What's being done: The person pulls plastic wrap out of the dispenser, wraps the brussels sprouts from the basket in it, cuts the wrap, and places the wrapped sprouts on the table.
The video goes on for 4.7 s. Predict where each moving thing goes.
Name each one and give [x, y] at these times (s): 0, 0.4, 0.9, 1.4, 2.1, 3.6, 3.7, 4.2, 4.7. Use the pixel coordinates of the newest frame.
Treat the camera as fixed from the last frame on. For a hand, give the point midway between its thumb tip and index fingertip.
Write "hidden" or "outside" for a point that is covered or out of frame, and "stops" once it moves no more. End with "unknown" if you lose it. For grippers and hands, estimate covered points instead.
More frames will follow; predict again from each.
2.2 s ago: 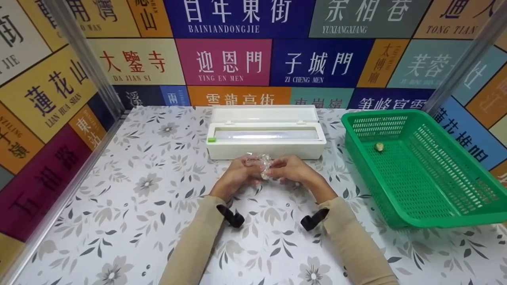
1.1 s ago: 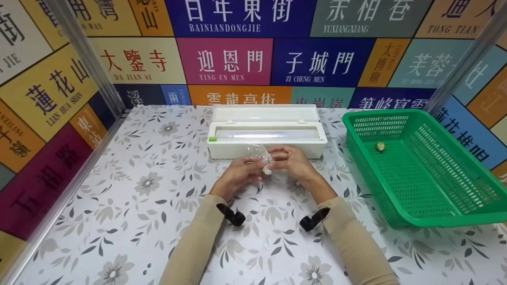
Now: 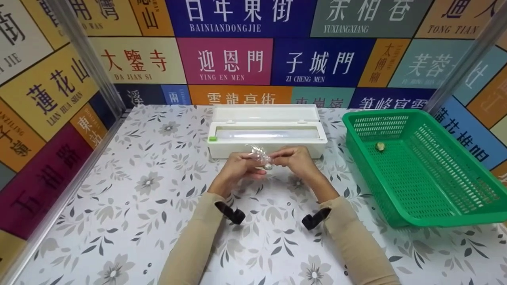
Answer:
plastic-wrapped brussels sprout: [266, 163] [267, 162] [265, 160] [267, 161] [265, 160] [261, 154] [262, 155] [264, 159] [261, 161]

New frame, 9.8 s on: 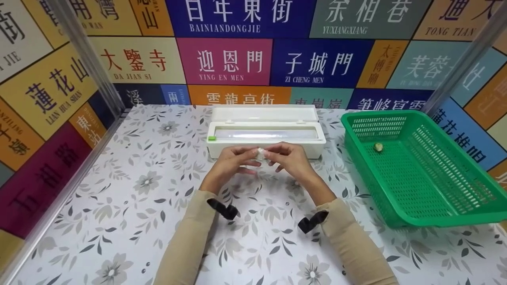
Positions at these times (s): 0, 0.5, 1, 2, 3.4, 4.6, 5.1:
plastic-wrapped brussels sprout: [261, 154] [261, 153] [254, 158] [206, 169] [191, 179] stops
left hand: [263, 146] [263, 147] [255, 149] [211, 164] [194, 177] stops
right hand: [269, 147] [271, 145] [262, 150] [213, 165] [202, 173] stops

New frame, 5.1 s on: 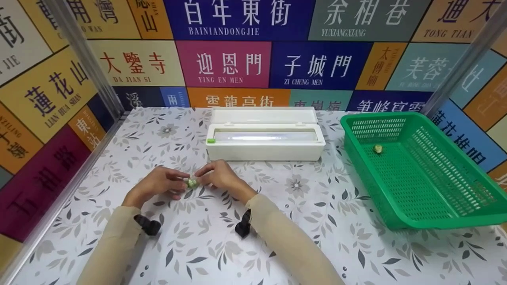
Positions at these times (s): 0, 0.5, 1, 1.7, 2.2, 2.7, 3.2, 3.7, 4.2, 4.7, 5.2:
left hand: [193, 177] [193, 173] [204, 157] [223, 133] [230, 130] [227, 137] [225, 138] [225, 134] [225, 124] [224, 120] [228, 124]
right hand: [202, 175] [211, 169] [234, 154] [284, 129] [305, 128] [309, 134] [311, 136] [313, 132] [315, 127] [316, 122] [311, 124]

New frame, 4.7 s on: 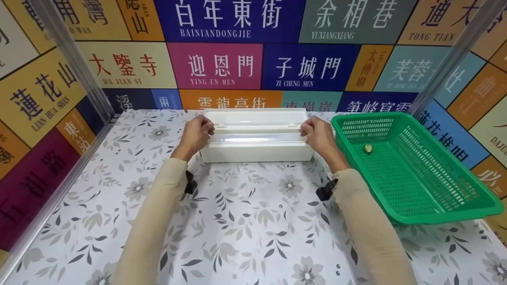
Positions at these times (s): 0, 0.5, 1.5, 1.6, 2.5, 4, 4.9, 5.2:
clear plastic wrap sheet: [257, 134] [257, 133] [256, 131] [256, 131] [258, 121] [260, 97] [260, 111] [261, 118]
left hand: [217, 121] [221, 125] [219, 115] [218, 113] [213, 94] [207, 59] [207, 85] [205, 98]
right hand: [308, 123] [303, 124] [306, 116] [307, 114] [312, 95] [325, 60] [334, 85] [338, 95]

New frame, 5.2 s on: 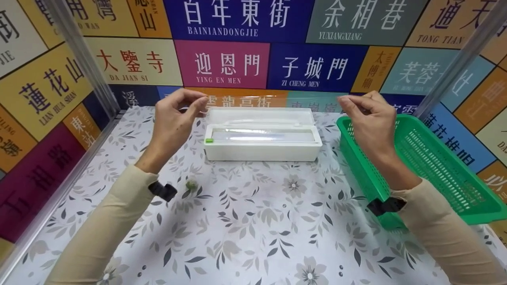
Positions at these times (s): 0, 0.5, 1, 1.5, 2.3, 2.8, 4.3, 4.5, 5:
clear plastic wrap sheet: [268, 117] [269, 134] [267, 148] [265, 174] [263, 183] stops
left hand: [212, 96] [214, 127] [212, 151] [216, 180] [218, 205] [219, 212] stops
right hand: [346, 96] [345, 122] [346, 154] [328, 184] [320, 208] [322, 214] [339, 175] [350, 155] [368, 127]

